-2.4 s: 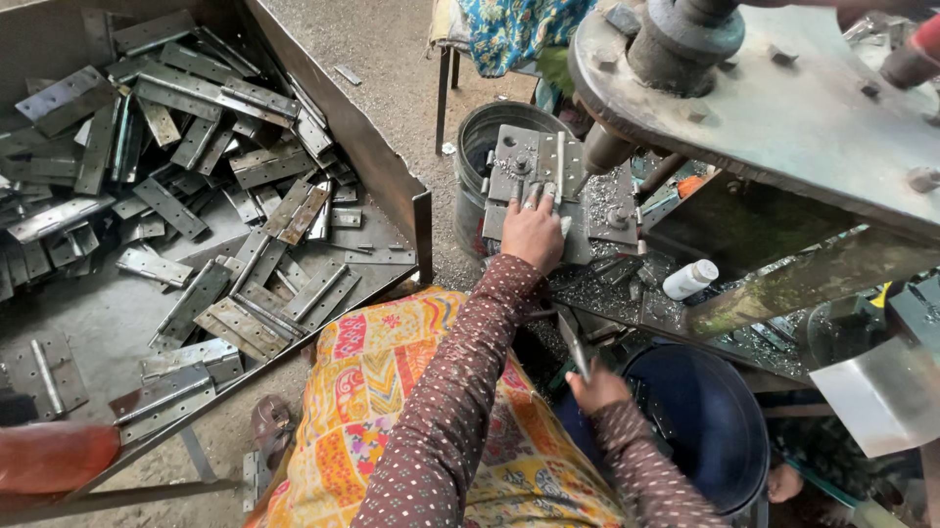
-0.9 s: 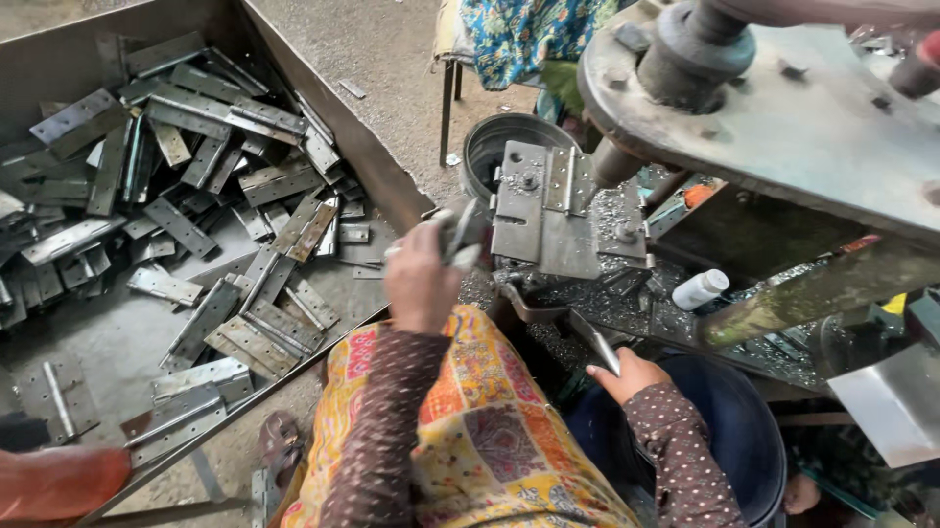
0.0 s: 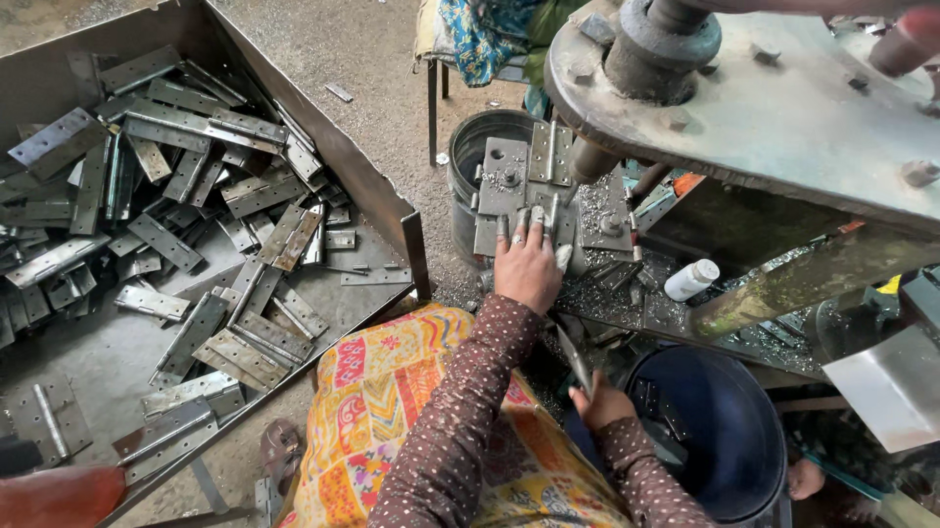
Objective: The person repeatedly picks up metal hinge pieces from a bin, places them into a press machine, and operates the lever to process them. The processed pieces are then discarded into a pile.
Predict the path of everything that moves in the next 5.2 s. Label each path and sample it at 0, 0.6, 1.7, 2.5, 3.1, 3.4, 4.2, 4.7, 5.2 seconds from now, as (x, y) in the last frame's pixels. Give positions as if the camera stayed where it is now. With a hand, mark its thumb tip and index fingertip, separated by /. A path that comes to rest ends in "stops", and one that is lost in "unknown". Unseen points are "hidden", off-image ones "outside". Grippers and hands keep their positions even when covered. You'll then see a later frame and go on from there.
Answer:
metal press lever handle: (574, 359) (572, 352) (591, 348) (592, 349) (587, 347) (586, 344) (587, 345) (576, 358) (577, 357)
steel hinge: (552, 220) (546, 201) (550, 185) (575, 268) (533, 237) (553, 246) (554, 215) (550, 212) (554, 190)
left hand: (550, 261)/(542, 240) (544, 239)/(536, 225) (544, 234)/(540, 228) (561, 307)/(562, 282) (558, 263)/(557, 243) (548, 280)/(539, 251) (547, 254)/(540, 244) (545, 261)/(538, 254) (551, 259)/(546, 247)
right hand: (573, 387)/(599, 365) (572, 385)/(596, 374) (579, 376)/(609, 371) (606, 346)/(632, 334) (604, 352)/(627, 337) (592, 357)/(615, 342) (580, 378)/(604, 365) (568, 393)/(596, 385) (570, 390)/(596, 372)

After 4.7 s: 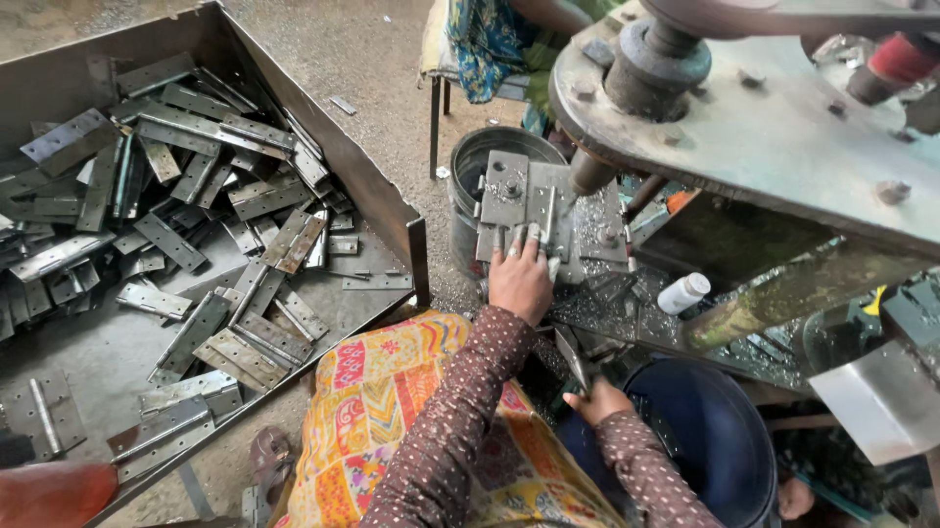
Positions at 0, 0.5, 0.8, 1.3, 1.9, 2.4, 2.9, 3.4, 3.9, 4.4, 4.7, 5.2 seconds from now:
metal press lever handle: (573, 361) (574, 360) (587, 350) (584, 359) (609, 361) (587, 352) (580, 352) (582, 351) (572, 362) (573, 360) (590, 345) (576, 360)
steel hinge: (551, 214) (556, 192) (551, 184) (552, 177) (552, 177) (552, 177) (552, 177) (552, 177) (552, 177) hidden hidden hidden
rusty steel hinge: (295, 239) (295, 239) (295, 239) (295, 239) (312, 227) (324, 268) (552, 257) (559, 232) (556, 232) (555, 208) (558, 200) (553, 199)
left hand: (546, 262)/(538, 255) (551, 260)/(547, 249) (553, 237)/(546, 233) (520, 254)/(523, 243) (310, 251)/(302, 234) (307, 290)/(296, 278) (530, 284)/(518, 262) (559, 279)/(549, 263) (544, 274)/(541, 255) (544, 255)/(540, 246) stops
right hand: (565, 394)/(592, 388) (567, 392)/(593, 375) (578, 380)/(606, 370) (579, 390)/(604, 391) (585, 375)/(609, 369) (578, 377)/(604, 375) (576, 381)/(600, 380) (578, 377)/(603, 368) (565, 394)/(587, 385) (571, 389)/(596, 376) (578, 374)/(607, 367) (570, 391)/(599, 377)

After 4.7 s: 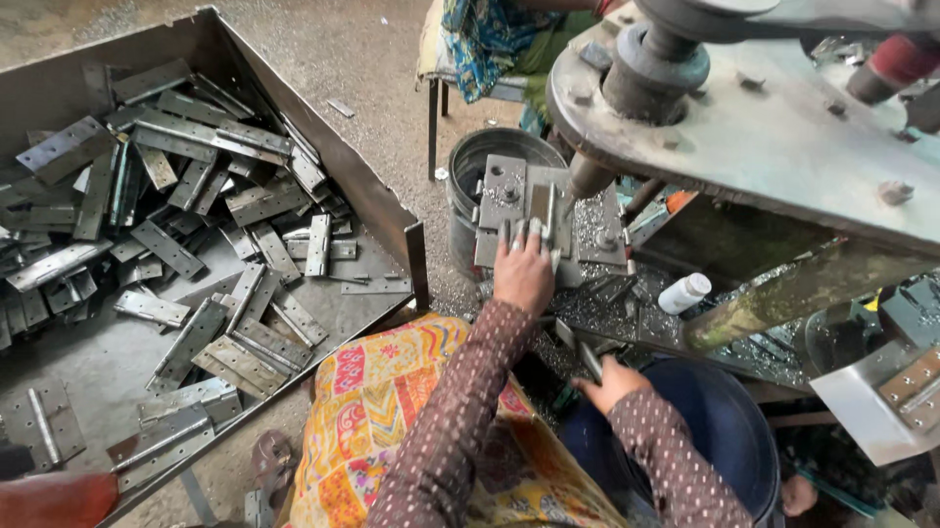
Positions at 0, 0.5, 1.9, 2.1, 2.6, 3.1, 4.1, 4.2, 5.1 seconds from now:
metal press lever handle: (586, 356) (572, 371) (579, 359) (577, 353) (582, 364) (583, 359) (571, 371) (568, 369) (576, 366)
rusty steel hinge: (551, 213) (546, 212) (568, 258) (531, 242) (549, 250) (551, 248) (545, 224) (544, 225) (542, 198)
left hand: (542, 263)/(538, 258) (543, 265)/(539, 260) (577, 275)/(578, 264) (553, 265)/(547, 242) (552, 300)/(542, 272) (543, 289)/(539, 274) (538, 269)/(533, 260) (541, 268)/(535, 260) (541, 251)/(536, 244)
right hand: (575, 386)/(604, 377) (567, 403)/(596, 388) (590, 363)/(619, 351) (592, 362)/(614, 348) (579, 384)/(600, 366) (577, 397)/(602, 378) (564, 406)/(587, 392) (564, 402)/(590, 398) (574, 396)/(598, 388)

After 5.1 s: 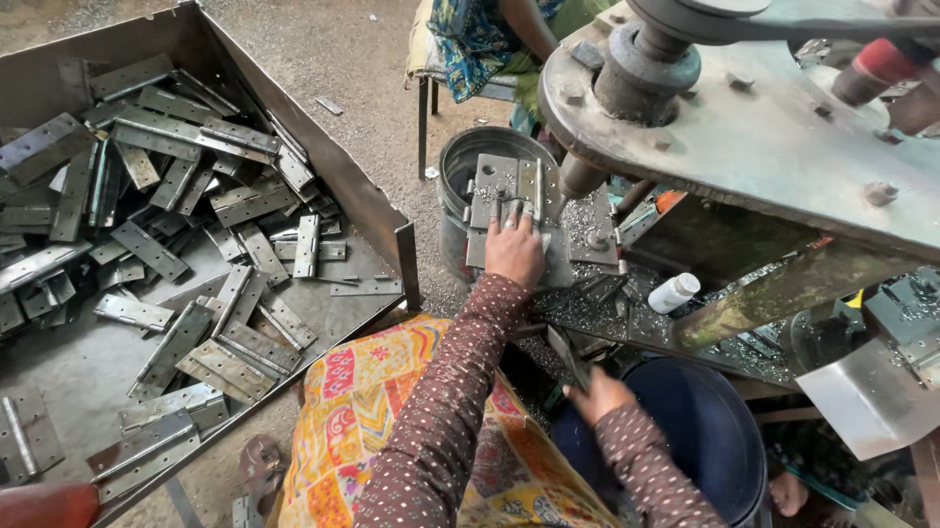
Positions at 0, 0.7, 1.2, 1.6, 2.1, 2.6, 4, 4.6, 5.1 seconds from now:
shiny steel hinge: (307, 245) (289, 239) (300, 224) (305, 275) (457, 205) (513, 239) (553, 233) stops
left hand: (537, 244)/(531, 237) (333, 246)/(302, 241) (310, 251)/(302, 235) (302, 285)/(301, 276) (452, 249)/(448, 234) (501, 280)/(511, 245) (546, 283)/(540, 263) (544, 281)/(538, 264) (543, 265)/(532, 258)

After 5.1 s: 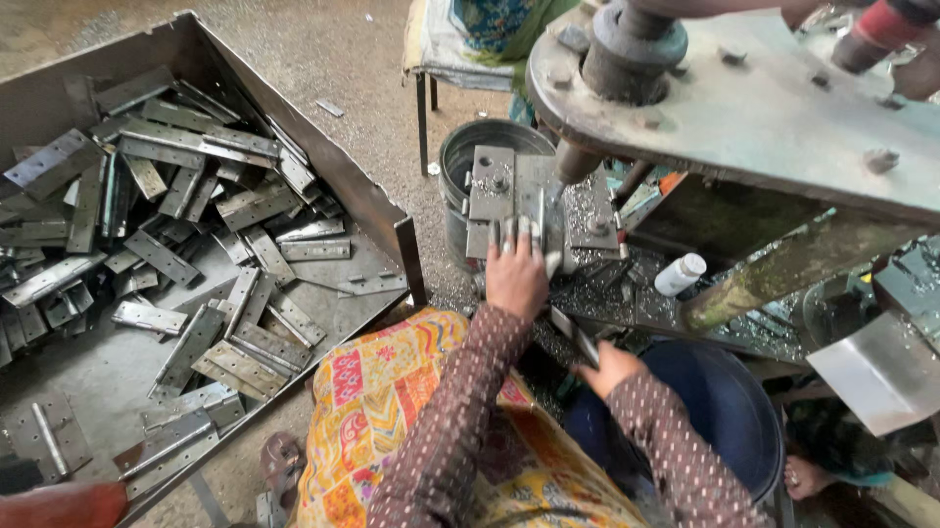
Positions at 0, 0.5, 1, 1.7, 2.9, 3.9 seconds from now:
shiny steel hinge: (540, 219) (535, 209) (537, 185) (529, 185) (569, 274) (541, 219)
left hand: (538, 255)/(527, 249) (530, 258)/(525, 243) (536, 249)/(531, 239) (532, 231)/(527, 228) (566, 298)/(568, 282) (550, 250)/(537, 233)
right hand: (574, 370)/(599, 360) (564, 386)/(588, 379) (563, 386)/(585, 373) (570, 379)/(596, 365) (572, 360)/(596, 343) (573, 371)/(599, 359)

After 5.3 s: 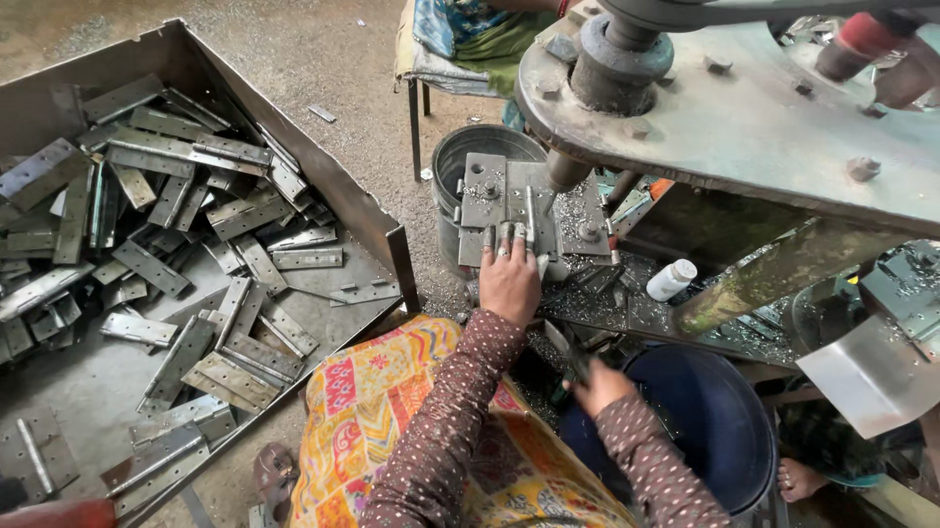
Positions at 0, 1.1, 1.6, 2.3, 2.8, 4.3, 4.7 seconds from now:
metal press lever handle: (568, 352) (581, 346) (576, 355) (606, 352) (584, 349) (584, 341) (573, 360)
shiny steel hinge: (530, 217) (535, 188) (533, 180) (533, 180) (533, 180) (533, 180) hidden
steel hinge: (238, 308) (238, 308) (238, 308) (220, 309) (283, 263) (545, 221) (538, 212)
left hand: (534, 263)/(525, 253) (532, 240)/(527, 238) (528, 262)/(527, 255) (260, 310)/(217, 285) (293, 280)/(277, 249) (549, 260)/(532, 247) (533, 261)/(526, 250)
right hand: (568, 382)/(591, 369) (575, 380)/(604, 373) (576, 383)/(597, 376) (597, 376)/(620, 369) (580, 377)/(603, 375) (582, 374)/(606, 367) (569, 400)/(592, 387)

